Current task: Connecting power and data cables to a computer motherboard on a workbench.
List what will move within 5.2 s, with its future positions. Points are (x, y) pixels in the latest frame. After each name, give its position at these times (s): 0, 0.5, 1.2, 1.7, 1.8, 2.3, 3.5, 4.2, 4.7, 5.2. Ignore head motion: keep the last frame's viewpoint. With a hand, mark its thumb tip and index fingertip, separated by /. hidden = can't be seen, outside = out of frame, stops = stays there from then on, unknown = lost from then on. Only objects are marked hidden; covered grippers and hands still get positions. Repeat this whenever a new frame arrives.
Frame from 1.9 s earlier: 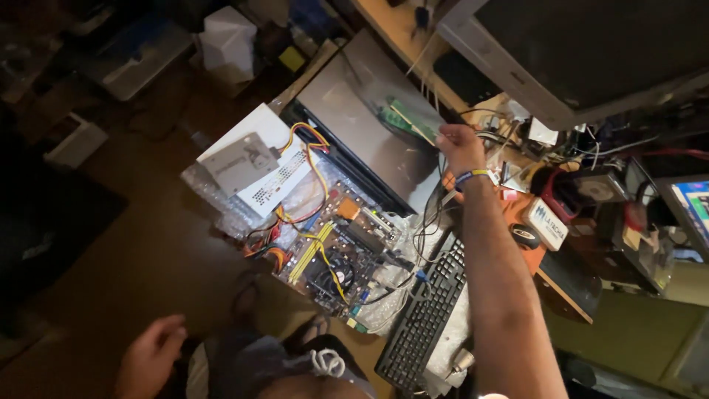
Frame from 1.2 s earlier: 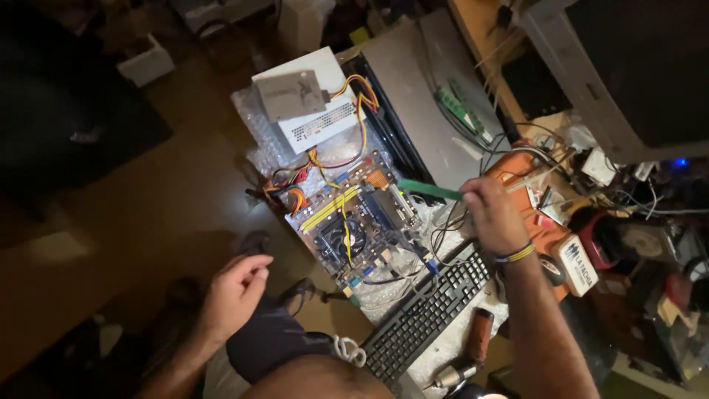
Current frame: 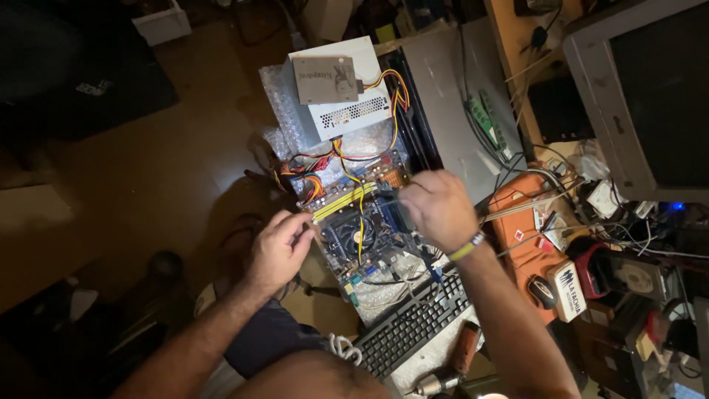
green RAM stick: (374, 201) (367, 195) (454, 234) (457, 244) (456, 244) (450, 249) (348, 204) (343, 203) stops
left hand: (312, 231)/(312, 216) (320, 231)/(327, 216) (359, 209)/(375, 203) (356, 206)/(370, 203) (355, 204)/(371, 201) (339, 217)/(357, 209) (305, 236)/(316, 222) (308, 230)/(316, 218) (311, 226)/(318, 217) (317, 223)/(318, 222)
right hand: (402, 201)/(402, 197) (399, 187)/(397, 185) (478, 247)/(482, 242) (478, 255)/(479, 251) (476, 253)/(477, 250) (471, 256)/(472, 252) (376, 193)/(376, 193) (370, 192)/(372, 192) stops

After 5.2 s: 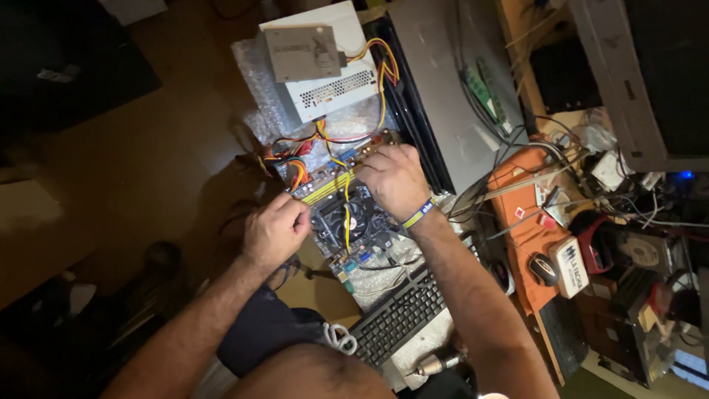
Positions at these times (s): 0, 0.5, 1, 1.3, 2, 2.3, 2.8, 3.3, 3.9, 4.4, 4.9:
left hand: (305, 211)/(305, 210) (305, 208)/(303, 212) (305, 210)/(303, 214) (305, 210)/(302, 215) (304, 208)/(301, 216) (304, 209)/(302, 211) (318, 212)/(324, 200) (304, 204)/(271, 200) (312, 203)/(284, 181) (313, 202)/(293, 179) (311, 200)/(292, 181)
right hand: (358, 173)/(360, 177) (398, 197)/(395, 188) (401, 206)/(398, 197) (391, 200)/(387, 191) (389, 182)/(381, 174) (362, 186)/(356, 178) (359, 188)/(349, 181) (345, 180)/(353, 163) (349, 178)/(357, 148) (350, 177)/(358, 151) (353, 169)/(360, 152)

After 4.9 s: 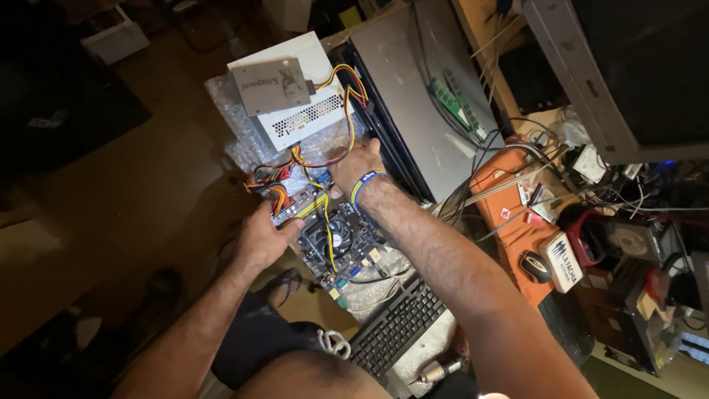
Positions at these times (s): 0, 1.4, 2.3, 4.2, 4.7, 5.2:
green RAM stick: (314, 206) (316, 205) (374, 239) (313, 211) stops
left hand: (299, 221)/(280, 204) (272, 242)/(266, 231) (371, 294)/(361, 278) (279, 234)/(278, 233) (280, 233)/(276, 227) (293, 235)/(289, 226)
right hand: (338, 186)/(344, 169) (340, 204)/(346, 196) (368, 254)/(378, 266) (335, 204)/(345, 206) (325, 203)/(337, 209) (328, 192)/(337, 201)

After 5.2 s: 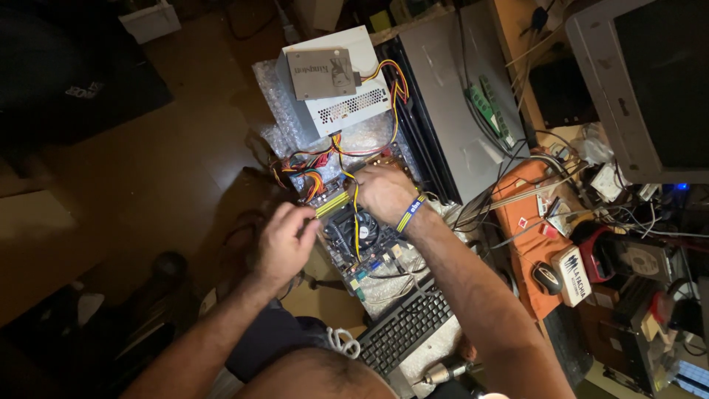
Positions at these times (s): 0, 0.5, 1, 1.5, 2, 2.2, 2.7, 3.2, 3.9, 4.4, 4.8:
green RAM stick: (336, 199) (346, 197) (351, 195) (344, 197) (334, 202) stops
left hand: (319, 223)/(316, 213) (321, 219)/(317, 220) (318, 219)/(315, 220) (318, 219)/(314, 221) (317, 217)/(291, 213) (322, 219)/(302, 219) (323, 219)/(301, 223) (322, 216)/(299, 219) (253, 238)/(247, 241) (240, 241)/(235, 243) (253, 245)/(248, 244)
right hand: (355, 185)/(363, 194) (386, 160)/(386, 171) (382, 182)/(386, 177) (353, 187)/(371, 180) (353, 196)/(364, 176) (354, 193)/(364, 173) (355, 188)/(363, 168) (360, 173)/(364, 174) (506, 121)/(506, 116) (498, 127)/(500, 127) (504, 131)/(507, 129)

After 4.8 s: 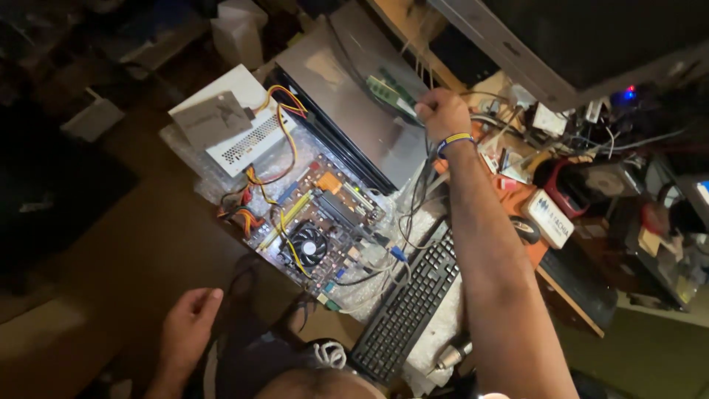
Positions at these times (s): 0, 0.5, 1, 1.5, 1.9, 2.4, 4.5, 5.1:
green RAM stick: (401, 93) (291, 211) (273, 226) (274, 227) (275, 227) (280, 221) hidden hidden
left hand: (216, 294)/(215, 294) (245, 262)/(241, 260) (252, 252)/(255, 242) (255, 250)/(259, 241) (257, 249)/(260, 239) (265, 247)/(264, 243) unknown
right hand: (419, 110)/(421, 106) (318, 201)/(327, 193) (290, 209)/(303, 202) (290, 212)/(302, 204) (293, 211)/(303, 205) (292, 207)/(299, 203) (296, 177)/(296, 177) (312, 208)/(303, 196)

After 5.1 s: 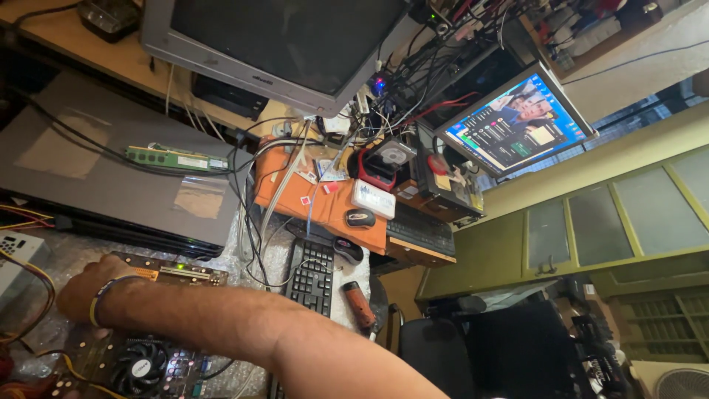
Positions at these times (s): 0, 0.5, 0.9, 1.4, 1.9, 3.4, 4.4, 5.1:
green RAM stick: hidden hidden hidden (93, 367) (87, 380) (188, 325) outside (75, 387)
right hand: (111, 332)/(93, 324) (86, 312)/(85, 308) (100, 315)/(101, 308) (107, 331)/(102, 315) (88, 324)/(94, 323) (210, 343)/(214, 343) outside (95, 372)/(116, 353)

